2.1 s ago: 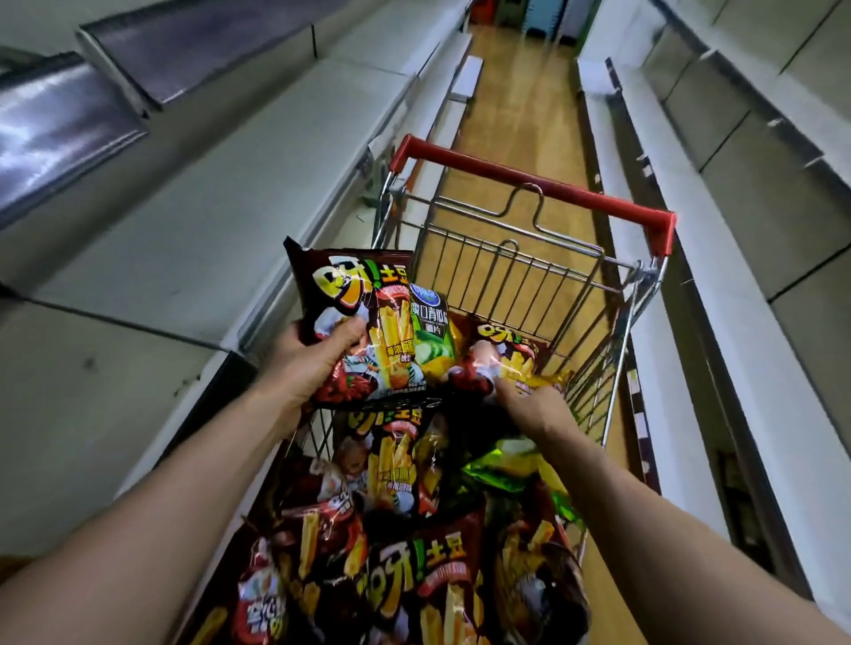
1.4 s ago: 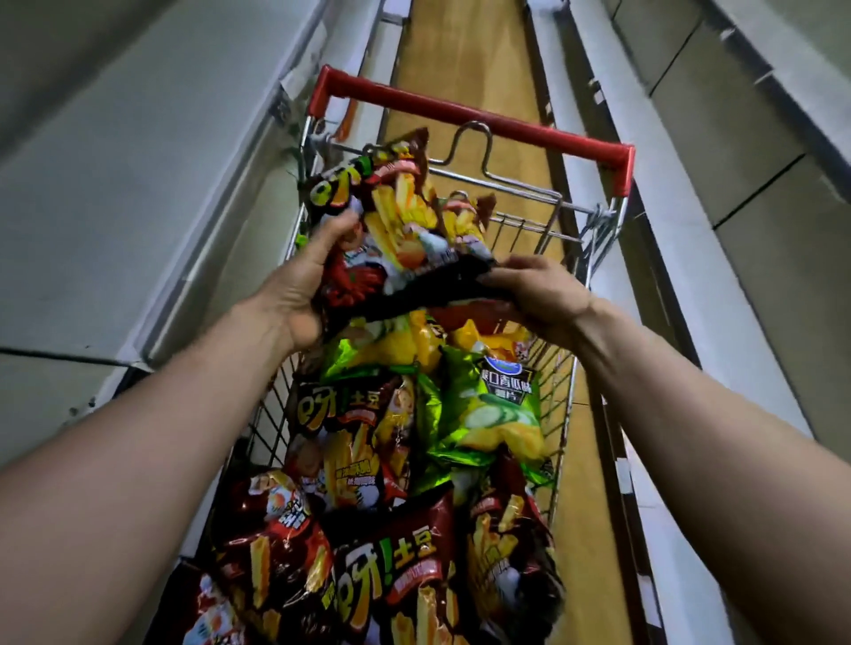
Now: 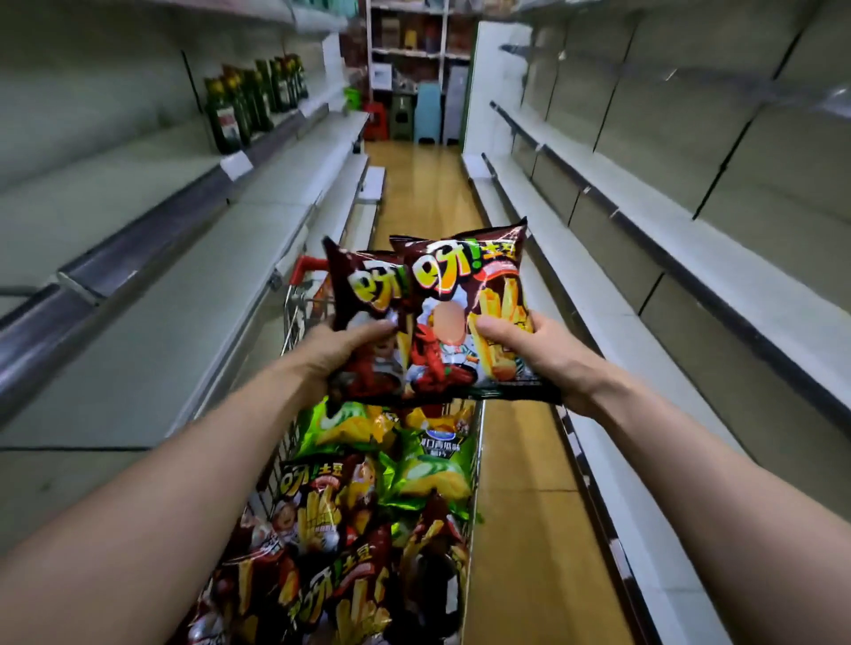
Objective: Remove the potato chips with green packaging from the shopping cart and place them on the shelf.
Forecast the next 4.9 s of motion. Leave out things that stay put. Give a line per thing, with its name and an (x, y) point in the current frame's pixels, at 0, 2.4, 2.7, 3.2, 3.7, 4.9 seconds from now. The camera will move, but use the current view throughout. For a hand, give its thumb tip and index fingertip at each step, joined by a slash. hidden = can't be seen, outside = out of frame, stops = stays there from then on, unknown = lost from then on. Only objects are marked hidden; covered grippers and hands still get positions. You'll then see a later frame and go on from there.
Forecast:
dark red potato stick bags: (439, 317) hidden outside outside outside outside

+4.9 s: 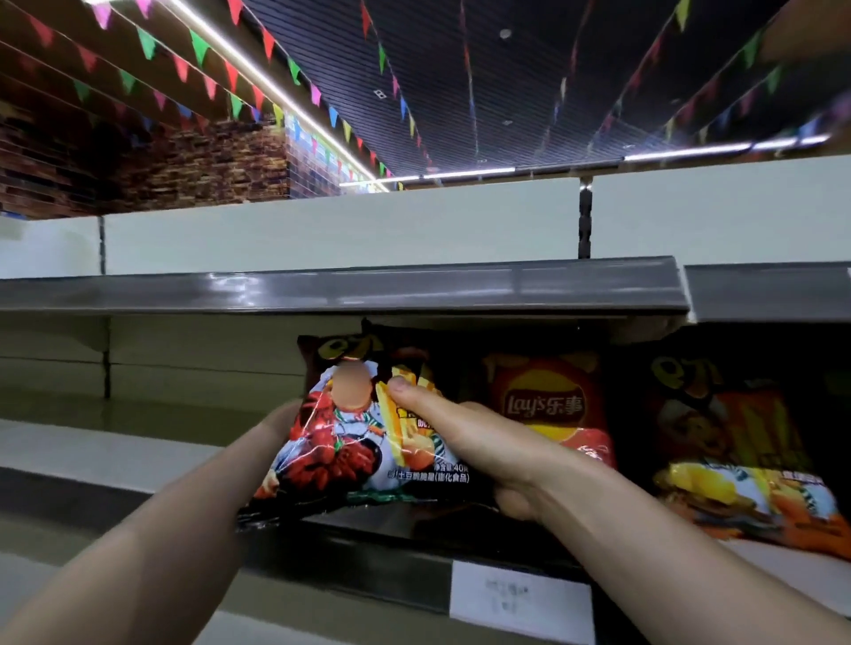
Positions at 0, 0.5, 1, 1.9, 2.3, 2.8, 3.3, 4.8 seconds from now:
dark red potato stick bags: (370, 428) (390, 412) (403, 401) (402, 418) (431, 420) stops

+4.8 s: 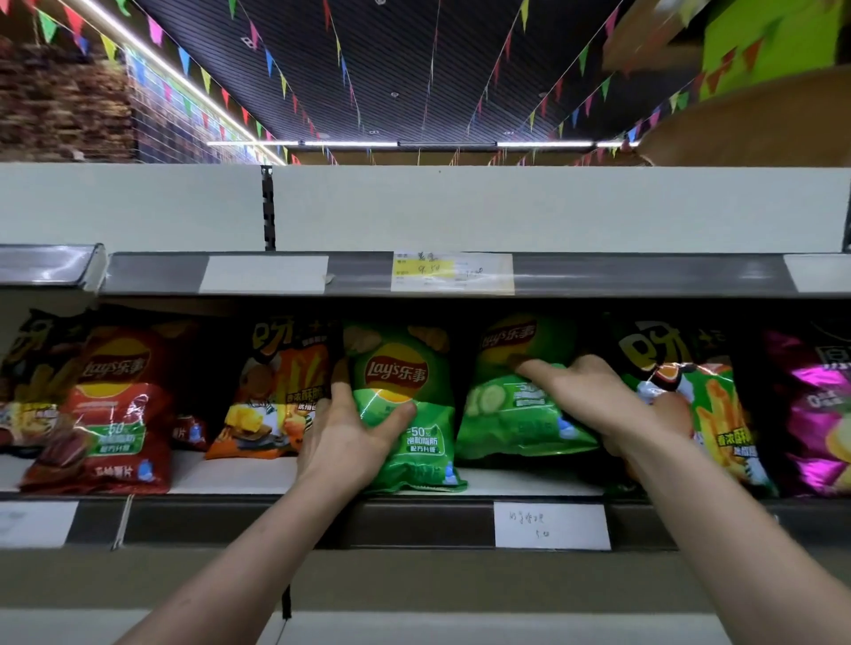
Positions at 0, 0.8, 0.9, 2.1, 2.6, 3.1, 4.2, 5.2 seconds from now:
green Lay's chip bag: (403, 406) (385, 405) (384, 401) hidden hidden hidden hidden hidden
green Lay's chip bag: (521, 392) (487, 437) (502, 417) (398, 393) (382, 393) (378, 393) (381, 391) (394, 400)
left hand: (413, 401)/(354, 399) (380, 385)/(350, 392) (364, 379)/(341, 391) (394, 371)/(354, 386) (361, 363)/(338, 388) (348, 362)/(328, 388) (356, 360)/(336, 385) (370, 356)/(344, 384)
right hand: (511, 358)/(538, 377) (493, 438)/(480, 426) (504, 412)/(496, 417) (389, 473)/(406, 420) (461, 376)/(460, 378) (420, 384)/(420, 388) (411, 397)/(414, 368) (398, 355)/(405, 387)

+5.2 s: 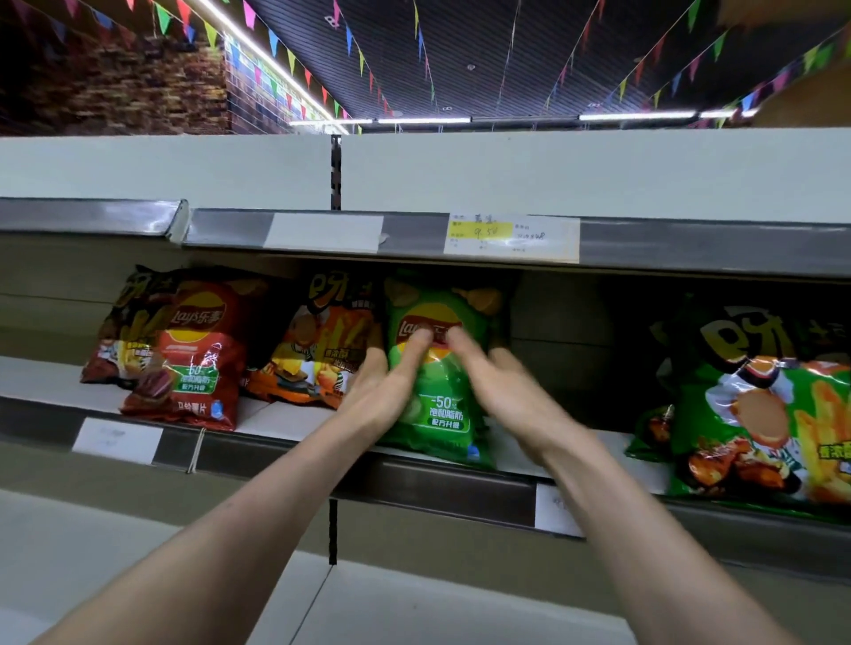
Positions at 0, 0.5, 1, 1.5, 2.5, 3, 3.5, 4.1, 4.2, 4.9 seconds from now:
left hand: (421, 324)/(396, 352) (432, 336)/(401, 354) (369, 332)/(352, 344) (427, 335)/(392, 356) (414, 367)/(383, 312) (165, 528)/(170, 477) unknown
right hand: (449, 325)/(455, 360) (462, 338)/(484, 369) (469, 342)/(491, 368) (440, 338)/(478, 359) (431, 356)/(438, 321) (225, 506)/(211, 494) unknown

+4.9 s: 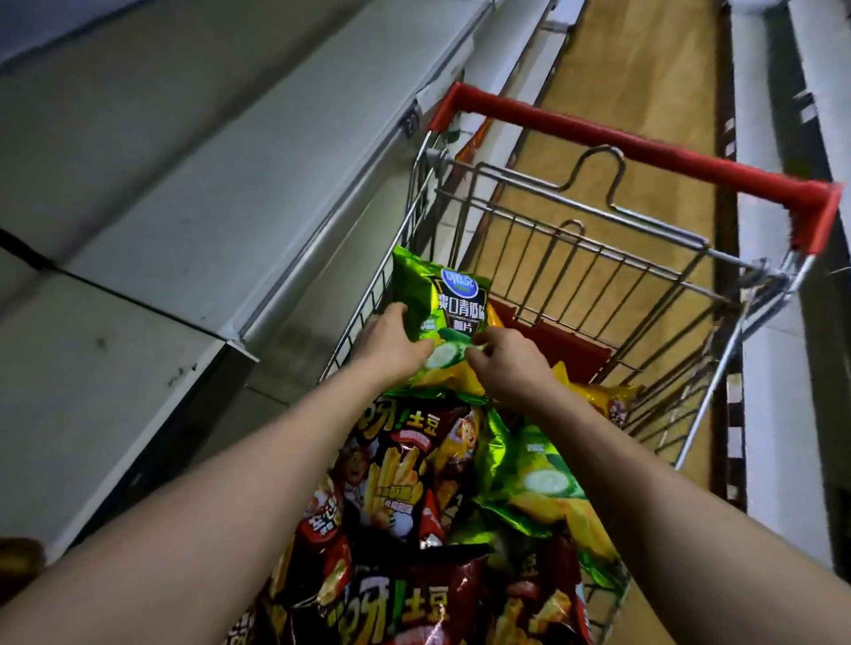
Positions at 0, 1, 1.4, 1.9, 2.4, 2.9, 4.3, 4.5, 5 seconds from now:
green cucumber chip bag with black label: (441, 326) (623, 345) hidden hidden hidden hidden hidden hidden hidden
left hand: (435, 342)/(403, 309) (663, 302)/(582, 307) unknown
right hand: (467, 347)/(472, 343) (670, 302)/(659, 330) unknown

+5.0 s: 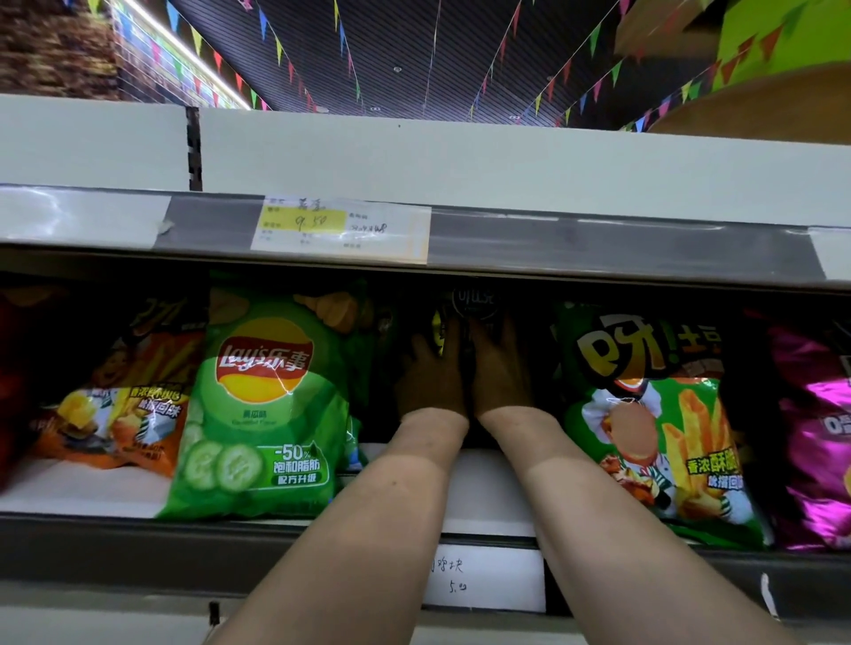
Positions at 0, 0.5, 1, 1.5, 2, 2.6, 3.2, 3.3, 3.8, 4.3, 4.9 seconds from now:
green cucumber chip bag with black label: (468, 326) (466, 328) (469, 350) (469, 350) hidden hidden hidden hidden hidden hidden hidden
left hand: (462, 383)/(445, 326) (448, 368)/(438, 317) (432, 381)/(435, 369) (299, 612)/(289, 514) unknown
right hand: (461, 344)/(468, 303) (448, 351)/(467, 318) (482, 417)/(472, 388) (408, 590)/(383, 506) unknown

